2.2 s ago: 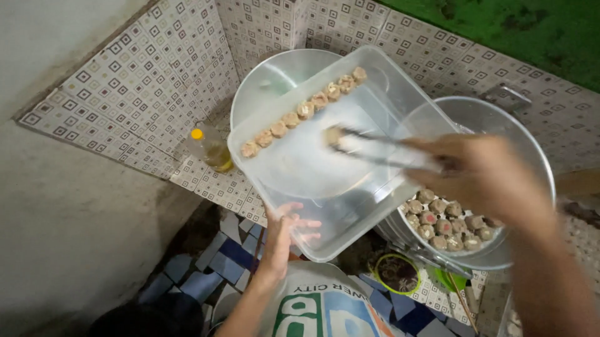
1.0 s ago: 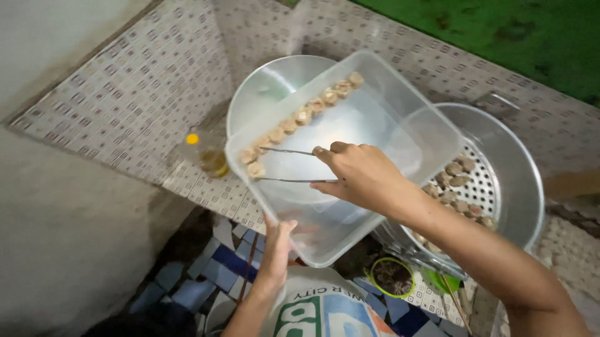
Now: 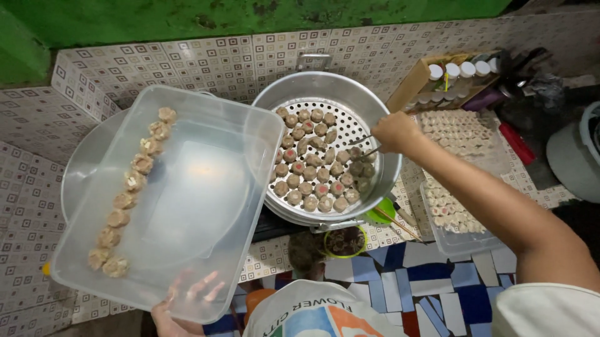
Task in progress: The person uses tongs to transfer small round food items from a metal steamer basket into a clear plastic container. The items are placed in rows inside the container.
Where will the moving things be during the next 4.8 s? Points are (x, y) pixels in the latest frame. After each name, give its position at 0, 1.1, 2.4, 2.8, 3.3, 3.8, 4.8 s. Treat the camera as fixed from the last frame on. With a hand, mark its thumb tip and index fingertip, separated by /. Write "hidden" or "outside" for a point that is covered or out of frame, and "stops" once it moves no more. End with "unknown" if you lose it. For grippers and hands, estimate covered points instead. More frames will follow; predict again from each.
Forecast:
clear plastic container: (176, 202) (202, 203) (202, 205) (176, 210) (172, 203) (175, 206) (190, 217)
metal tongs: (370, 145) (218, 188) (181, 209) (367, 121) (383, 150) (389, 107) (179, 211)
round beige dumpling: (115, 267) (121, 272) (124, 273) (109, 275) (112, 268) (110, 271) (106, 286)
dumpling with red topping: (355, 154) (163, 221) (134, 250) (119, 252) (121, 245) (120, 248) (115, 263)
round beige dumpling: hidden hidden hidden (332, 166) (371, 156) (346, 106) (139, 240)
left hand: (171, 294)/(189, 269) (187, 292)/(183, 277) (185, 297)/(182, 282) (161, 304)/(185, 278) (162, 298)/(184, 275) (164, 295)/(184, 276) (173, 309)/(147, 289)
right hand: (385, 144)/(389, 140) (235, 196)/(217, 177) (200, 216)/(176, 194) (359, 134)/(377, 119) (390, 156)/(396, 152) (394, 121)/(399, 110) (187, 228)/(189, 197)

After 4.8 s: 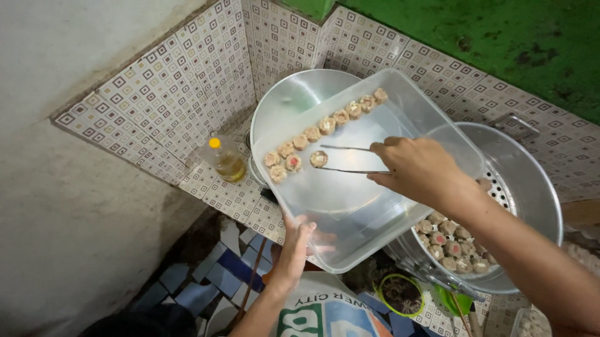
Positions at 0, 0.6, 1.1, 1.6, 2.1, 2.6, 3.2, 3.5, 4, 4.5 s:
clear plastic container: (364, 170) (365, 169) (349, 165) (339, 163) (329, 160) (342, 164) (366, 179) (367, 182) (367, 181) (350, 172)
metal tongs: (367, 160) (371, 162) (379, 153) (585, 202) (517, 192) outside (390, 160) (382, 152) (380, 157) (449, 146)
round beige dumpling: (319, 159) (309, 155) (298, 152) (293, 151) (288, 150) (298, 153) (312, 160) (312, 160) (310, 160) (303, 156)
round beige dumpling: hidden hidden hidden (530, 185) (494, 184) (571, 150) (340, 157) (330, 158) (325, 153) (321, 146)
left hand: (311, 224)/(290, 196) (312, 224)/(284, 196) (297, 222)/(303, 212) unknown
right hand: (366, 176)/(381, 156) (368, 185)/(385, 160) (383, 175)/(399, 153) (591, 221)/(598, 222) (517, 202)/(534, 204) outside (399, 176)/(397, 150) (396, 169)/(385, 138) (394, 172)/(392, 150) (461, 175)/(469, 137)

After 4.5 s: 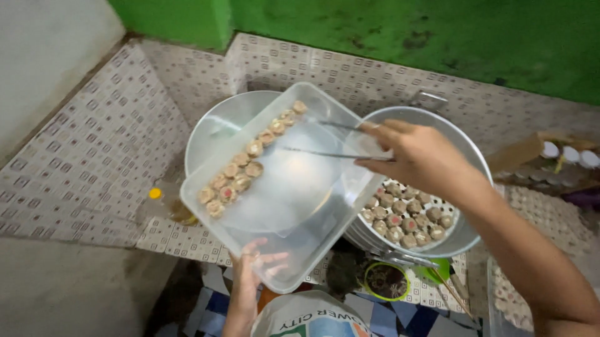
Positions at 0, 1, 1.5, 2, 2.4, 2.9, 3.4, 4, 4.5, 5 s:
clear plastic container: (286, 185) (266, 186) (267, 188) (287, 192) (293, 197) (292, 197) (272, 195) (263, 190) (258, 193) (259, 195)
metal tongs: (347, 142) (438, 151) (432, 153) (433, 107) (302, 164) (314, 167) (415, 117) (429, 166) (423, 164) (418, 162)
round beige dumpling: (215, 208) (205, 209) (204, 212) (213, 215) (213, 220) (212, 220) (204, 215) (201, 214) (194, 217) (195, 217)
dumpling with red topping: (228, 194) (217, 195) (217, 197) (226, 202) (226, 206) (225, 206) (218, 201) (214, 201) (206, 203) (208, 203)
round beige dumpling: (241, 183) (230, 182) (231, 185) (240, 189) (240, 193) (239, 194) (232, 189) (227, 188) (221, 191) (222, 191)
round beige dumpling: (253, 169) (240, 168) (241, 171) (252, 176) (252, 179) (253, 180) (244, 177) (237, 174) (232, 177) (233, 177)
round beige dumpling: hidden (418, 148) (412, 150) (382, 92) (264, 171) (265, 168) (259, 162) (254, 161) (247, 162) (249, 163)
left hand: (250, 252)/(261, 240) (235, 251)/(251, 242) (235, 255)/(250, 244) (254, 260)/(257, 245) (253, 267)/(258, 253) (251, 266)/(241, 245) (238, 265)/(248, 251) (229, 260)/(249, 248) (224, 261)/(242, 250) (224, 263)/(242, 251)
right hand: (362, 165)/(361, 130) (440, 162)/(448, 153) (435, 160)/(440, 152) (444, 133)/(450, 111) (311, 177)/(308, 151) (322, 181)/(322, 156) (419, 143)/(431, 132) (427, 172)/(453, 179) (416, 173)/(448, 177) (427, 171)/(443, 170)

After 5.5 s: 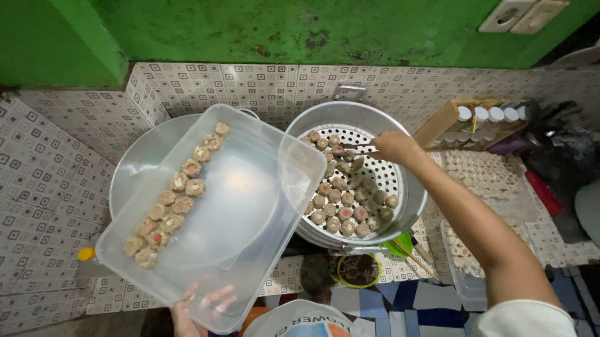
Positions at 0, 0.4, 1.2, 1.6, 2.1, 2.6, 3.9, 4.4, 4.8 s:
clear plastic container: (216, 217) (227, 216) (227, 222) (219, 222) (207, 221) (215, 211) (227, 215) (205, 215) (200, 212)
metal tongs: (361, 149) (370, 113) (242, 169) (267, 131) (349, 139) (360, 123) (249, 146) (371, 137) (337, 172)
round beige dumpling: (146, 257) (148, 258) (142, 263) (139, 261) (132, 256) (137, 247) (149, 251) (134, 251) (131, 251)
dumpling with red topping: (158, 240) (160, 239) (154, 245) (152, 242) (145, 238) (149, 230) (161, 233) (147, 234) (144, 234)
round beige dumpling: (172, 222) (174, 223) (168, 230) (167, 226) (160, 222) (164, 215) (177, 218) (162, 219) (158, 218)
round beige dumpling: (183, 204) (185, 206) (179, 212) (179, 209) (172, 204) (177, 198) (188, 202) (174, 201) (169, 200)
round beige dumpling: (195, 187) (197, 189) (191, 196) (192, 192) (186, 188) (189, 182) (200, 186) (187, 185) (182, 183)
dumpling with red topping: (337, 150) (322, 98) (198, 182) (206, 179) (201, 175) (203, 168) (213, 172) (199, 172) (193, 170)
round beige dumpling: (335, 140) hidden hidden hidden (329, 140) (334, 114) (227, 158) (212, 158) (203, 156)
left hand: (190, 294)/(207, 278) (193, 298)/(206, 279) (188, 303)/(194, 286) (186, 301)/(203, 282) (173, 296)/(193, 280) (179, 288)/(191, 274) (188, 294)/(207, 276) (167, 291)/(190, 275) (163, 293)/(189, 277)
right hand: (371, 156)/(381, 154) (387, 130)/(387, 119) (258, 178)/(256, 165) (287, 147)/(277, 133) (350, 147)/(364, 147) (364, 130)/(365, 126) (260, 161)/(272, 145) (381, 151)/(385, 142) (334, 180)/(343, 176)

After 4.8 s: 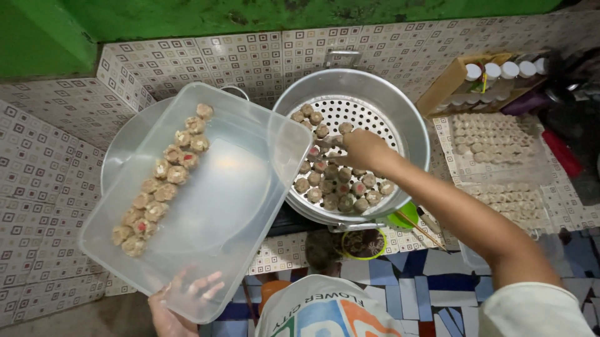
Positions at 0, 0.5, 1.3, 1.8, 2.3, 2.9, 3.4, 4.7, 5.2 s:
clear plastic container: (199, 201) (200, 204) (216, 213) (216, 213) (202, 205) (188, 201) (208, 204) (220, 208) (212, 204)
metal tongs: (337, 152) (346, 146) (228, 129) (235, 134) (399, 105) (350, 157) (368, 108) (235, 113) (373, 72)
round beige dumpling: (133, 245) (132, 250) (137, 259) (138, 260) (133, 249) (124, 249) (134, 249) (144, 253) (143, 249)
dumpling with red topping: (144, 227) (143, 232) (146, 241) (148, 241) (144, 232) (135, 230) (144, 231) (154, 234) (152, 231)
round beige dumpling: (157, 211) (155, 215) (159, 224) (160, 224) (158, 215) (147, 213) (157, 213) (167, 217) (165, 214)
round beige dumpling: (166, 192) (166, 197) (169, 205) (171, 205) (168, 197) (157, 194) (168, 196) (177, 199) (175, 196)
round beige dumpling: (177, 174) (176, 178) (179, 188) (181, 188) (180, 178) (169, 177) (179, 178) (188, 181) (186, 177)
dumpling with red topping: (188, 159) (187, 163) (189, 171) (191, 172) (191, 163) (179, 161) (190, 162) (198, 167) (197, 162)
round beige dumpling: (199, 143) (198, 147) (198, 157) (199, 157) (203, 147) (189, 144) (200, 148) (207, 152) (207, 147)
dumpling with red topping: (323, 150) (323, 145) (196, 144) (195, 148) (212, 134) (199, 131) (208, 135) (217, 140) (216, 133)
round beige dumpling: hidden hidden hidden hidden hidden (329, 160) (315, 103) (220, 127) (225, 120)
left hand: (168, 283)/(194, 266) (169, 287)/(194, 267) (181, 298)/(205, 277) (181, 298)/(205, 277) (168, 294)/(194, 271) (157, 285)/(187, 268) (173, 287)/(189, 271) (187, 291)/(209, 271) (183, 288)/(202, 267)
right hand: (334, 162)/(344, 156) (351, 151)/(354, 150) (240, 136)/(238, 126) (249, 139)/(253, 131) (405, 128)/(428, 117) (357, 164)/(364, 158) (384, 131)/(377, 111) (260, 108)/(267, 105) (376, 91)/(407, 76)

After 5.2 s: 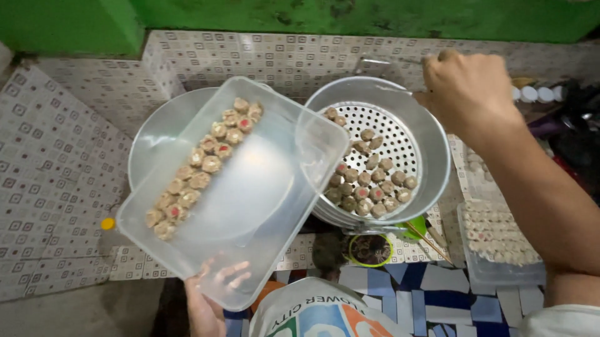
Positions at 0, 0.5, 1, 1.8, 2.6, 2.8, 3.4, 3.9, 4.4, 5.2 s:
clear plastic container: (234, 192) (219, 183) (214, 182) (238, 182) (243, 192) (235, 193) (232, 200) (237, 189) (222, 177) (209, 167)
metal tongs: (408, 77) (389, 138) (377, 167) (390, 184) (213, 221) (221, 213) (231, 223) (220, 227) (424, 122) (399, 185)
round beige dumpling: (165, 229) (153, 226) (146, 223) (167, 213) (160, 227) (154, 233) (151, 236) (154, 229) (153, 214) (149, 207)
dumpling with red topping: (175, 213) (164, 209) (158, 206) (180, 198) (173, 212) (165, 218) (163, 220) (166, 212) (166, 199) (161, 192)
round beige dumpling: (188, 198) (177, 193) (171, 189) (193, 185) (185, 198) (176, 204) (176, 206) (179, 199) (180, 185) (173, 178)
round beige dumpling: (200, 181) (187, 175) (182, 172) (207, 169) (197, 183) (185, 189) (187, 192) (190, 183) (192, 169) (184, 162)
round beige dumpling: (212, 164) (199, 158) (196, 157) (220, 155) (206, 169) (194, 175) (197, 178) (200, 168) (205, 154) (196, 148)
dumpling with red topping: (223, 150) (210, 144) (207, 143) (233, 143) (217, 157) (204, 163) (206, 166) (211, 155) (217, 140) (208, 135)
round beige dumpling: (234, 137) (221, 130) (219, 129) (244, 130) (226, 145) (212, 151) (215, 155) (221, 143) (230, 127) (220, 121)
dumpling with red topping: (245, 124) (231, 117) (230, 117) (256, 119) (234, 135) (220, 140) (222, 145) (230, 131) (241, 115) (231, 110)
round beige dumpling: (255, 111) (241, 105) (240, 104) (265, 108) (240, 125) (224, 130) (229, 135) (237, 120) (250, 102) (241, 97)
dumpling with red topping: (362, 193) (362, 193) (362, 193) (361, 189) (133, 252) (120, 263) (147, 257) (157, 245) (169, 225) (163, 219)
left hand: (201, 272)/(219, 254) (188, 266)/(210, 246) (177, 263)/(196, 244) (202, 259)/(218, 241) (208, 258)/(182, 246) (195, 265)/(175, 247) (194, 269)/(167, 252) (197, 260)/(182, 245) (182, 263)/(207, 244) (174, 249)/(193, 233)
right hand: (409, 95)/(441, 83) (402, 146)/(416, 140) (386, 178)/(392, 174) (406, 186)/(406, 187) (232, 230)/(222, 206) (237, 224)/(227, 197) (246, 235)/(236, 210) (231, 239)/(229, 214) (427, 143)/(445, 129) (418, 176)/(423, 175)

